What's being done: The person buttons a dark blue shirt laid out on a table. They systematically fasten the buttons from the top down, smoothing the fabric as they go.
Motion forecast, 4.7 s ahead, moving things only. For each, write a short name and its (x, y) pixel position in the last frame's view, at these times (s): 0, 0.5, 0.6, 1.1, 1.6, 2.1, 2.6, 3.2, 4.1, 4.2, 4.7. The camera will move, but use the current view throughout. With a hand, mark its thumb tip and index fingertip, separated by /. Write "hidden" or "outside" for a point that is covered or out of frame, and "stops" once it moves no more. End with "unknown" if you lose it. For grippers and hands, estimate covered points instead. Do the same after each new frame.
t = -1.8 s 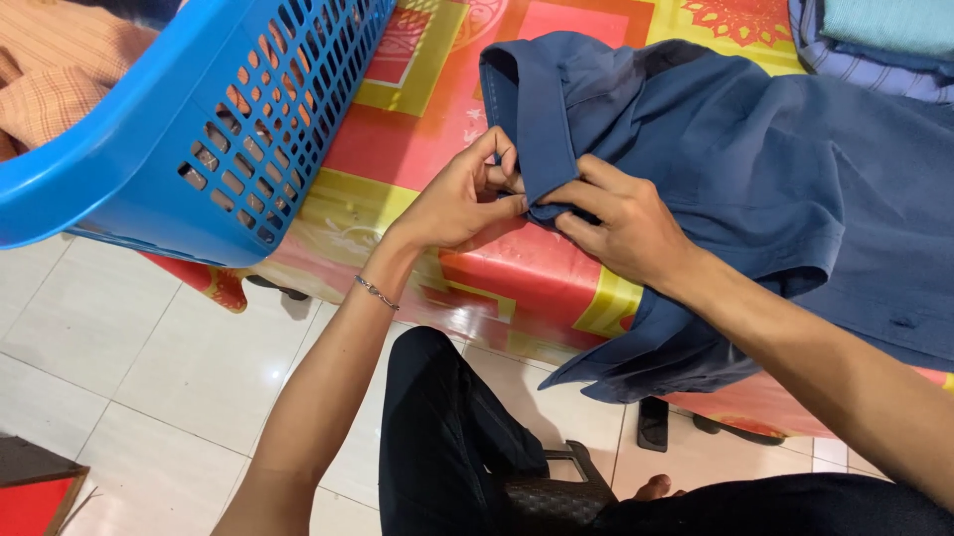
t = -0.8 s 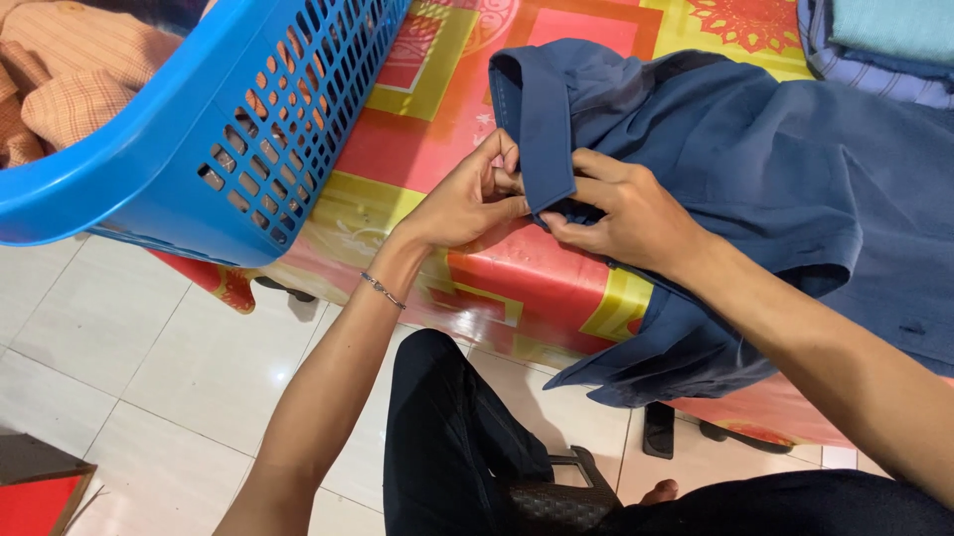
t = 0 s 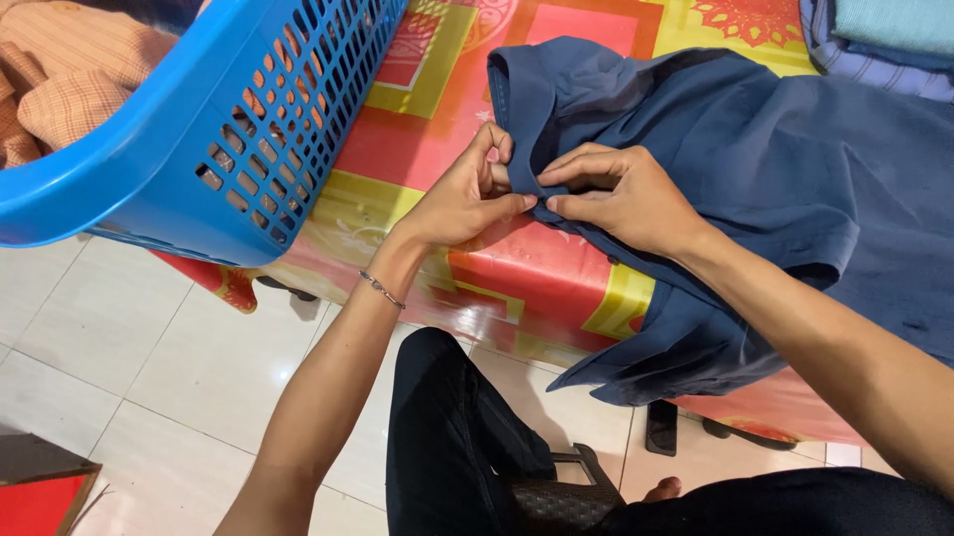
left hand: (528, 203)/(509, 161) (522, 219)/(509, 162) (524, 222)/(514, 163) (527, 221)/(524, 172) (532, 213)/(526, 168) (532, 214)/(527, 169) (524, 202)/(521, 149) (527, 207)/(528, 148) (547, 206)/(541, 183) (544, 204)/(540, 185) (529, 201)/(523, 194)
right hand: (551, 207)/(537, 180) (545, 212)/(533, 195) (546, 210)/(535, 194) (561, 213)/(552, 193) (535, 219)/(543, 195) (538, 213)/(547, 193) (536, 210)/(553, 176) (541, 201)/(558, 179) (553, 192)/(549, 178) (548, 194)/(543, 180) (542, 210)/(537, 193)

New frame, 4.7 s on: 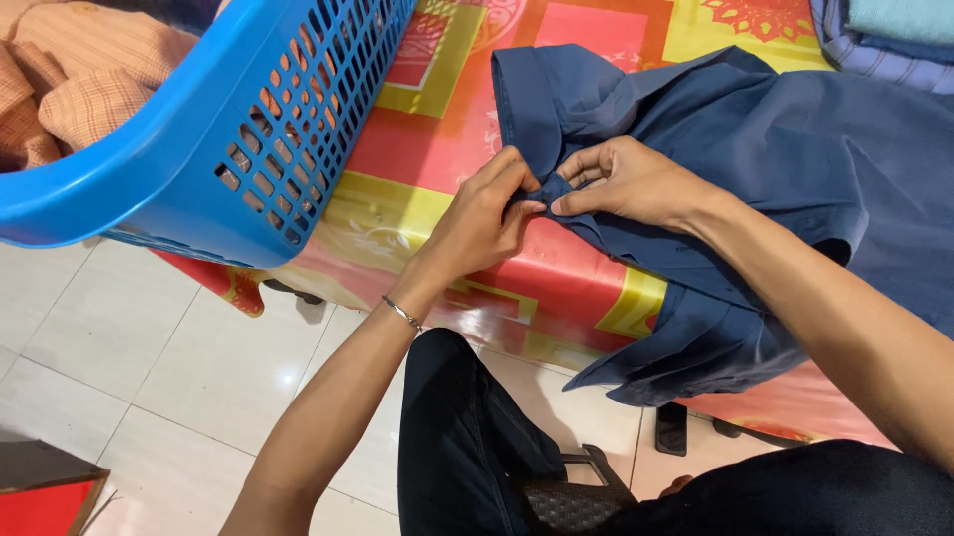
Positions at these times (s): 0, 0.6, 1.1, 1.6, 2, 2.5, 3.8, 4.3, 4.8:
left hand: (543, 199)/(537, 192) (550, 210)/(542, 195) (538, 217)/(531, 202) (543, 214)/(539, 205) (547, 220)/(544, 212) (547, 212)/(539, 200) (544, 217)/(532, 214) (550, 219)/(538, 218) (543, 218)/(540, 217)
right hand: (555, 208)/(549, 191) (556, 199)/(551, 195) (549, 206)/(547, 202) (551, 209)/(551, 206) (558, 205)/(559, 207) (554, 203)/(552, 201) (555, 213)/(548, 200) (551, 211)/(556, 202) (557, 209)/(557, 209)

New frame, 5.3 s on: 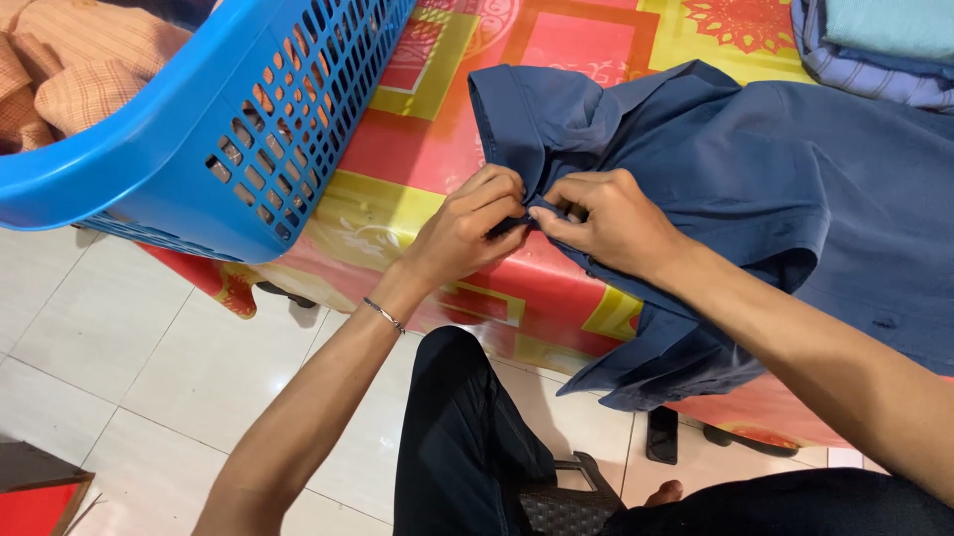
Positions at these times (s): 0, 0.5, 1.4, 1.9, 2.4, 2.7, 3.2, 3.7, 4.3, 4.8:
dark blue button-up shirt: (745, 198) (744, 197) (735, 196) (735, 196) (733, 196) (730, 195) (736, 195) (731, 194) stops
left hand: (532, 221)/(524, 218) (525, 201)/(521, 184) (526, 205)/(520, 188) (520, 204)/(526, 202) (517, 193)/(516, 204) (522, 204)/(519, 200) (525, 209)/(532, 198) (517, 207)/(520, 199) (519, 208)/(522, 200) (508, 201)/(510, 208)
right hand: (540, 208)/(545, 211) (535, 209)/(535, 202) (536, 214)/(539, 197) (537, 217)/(529, 196) (536, 206)/(536, 196) (550, 191)/(536, 192) (552, 194)/(540, 191) (543, 194)/(535, 192) (549, 195)/(530, 194) (522, 202)/(521, 197)

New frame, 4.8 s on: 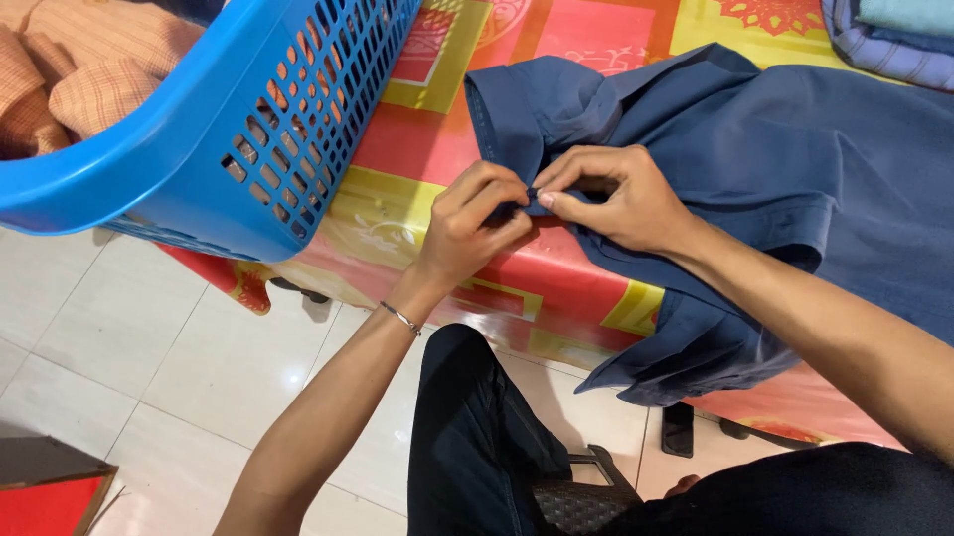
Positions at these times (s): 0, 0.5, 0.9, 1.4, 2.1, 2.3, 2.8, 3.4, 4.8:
left hand: (525, 196)/(528, 203) (522, 199)/(530, 205) (530, 204)/(537, 202) (535, 205)/(534, 216) (537, 205)/(527, 220) (536, 206)/(526, 222) (541, 208)/(533, 221) (543, 209)/(528, 220) (539, 210)/(497, 175)
right hand: (540, 197)/(539, 191) (540, 210)/(527, 191) (545, 212)/(532, 193) (546, 206)/(538, 189) (540, 207)/(541, 194) (554, 190)/(544, 192) (544, 204)/(542, 198) (551, 191)/(542, 191) (547, 216)/(538, 184)

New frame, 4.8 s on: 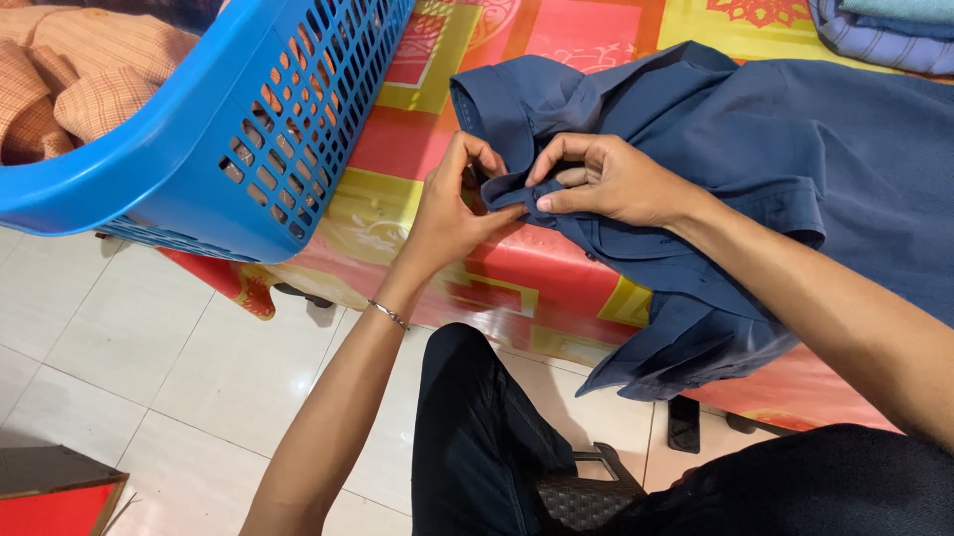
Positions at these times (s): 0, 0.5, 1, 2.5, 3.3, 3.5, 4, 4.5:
left hand: (530, 204)/(487, 172) (529, 203)/(495, 190) (524, 200)/(487, 174) (496, 179)/(462, 140) (513, 198)/(473, 142) (507, 201)/(468, 146) (507, 207)/(480, 150) (507, 203)/(487, 151)
right hand: (538, 210)/(528, 179) (532, 220)/(555, 193) (539, 206)/(536, 163) (534, 195)/(519, 176) (524, 225)/(517, 180) (531, 211)/(522, 186) stops

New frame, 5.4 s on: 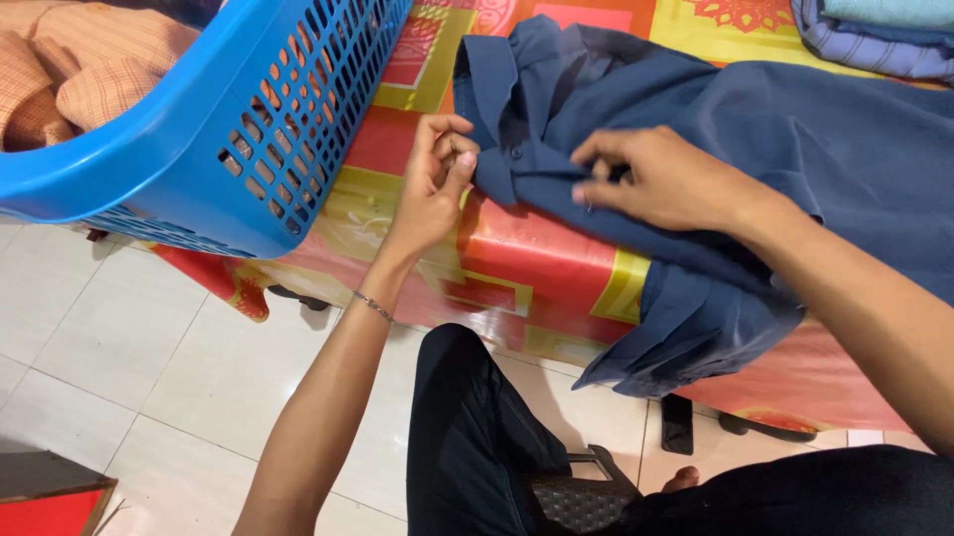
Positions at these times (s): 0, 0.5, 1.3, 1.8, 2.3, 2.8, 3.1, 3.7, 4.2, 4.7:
dark blue button-up shirt: (738, 167) (736, 181) (760, 181) (783, 165) (809, 176) (832, 186) (822, 187) (823, 166) (866, 159) (862, 138)
left hand: (469, 153)/(464, 126) (523, 132)/(496, 129) (503, 157)/(532, 118) (551, 134)/(582, 81) (553, 129)/(561, 74) (648, 149)/(676, 91) (620, 14)/(641, 52) (561, 31)/(544, 55) (666, 148)/(640, 130) (678, 134)/(688, 144)
right hand: (586, 192)/(574, 168) (595, 309)/(579, 237) (661, 176)/(626, 161) (677, 228)/(651, 150) (925, 297)/(912, 243) (687, 460)/(680, 470) (667, 481)/(677, 464) (797, 322)/(786, 239) outside (683, 176)/(702, 112)

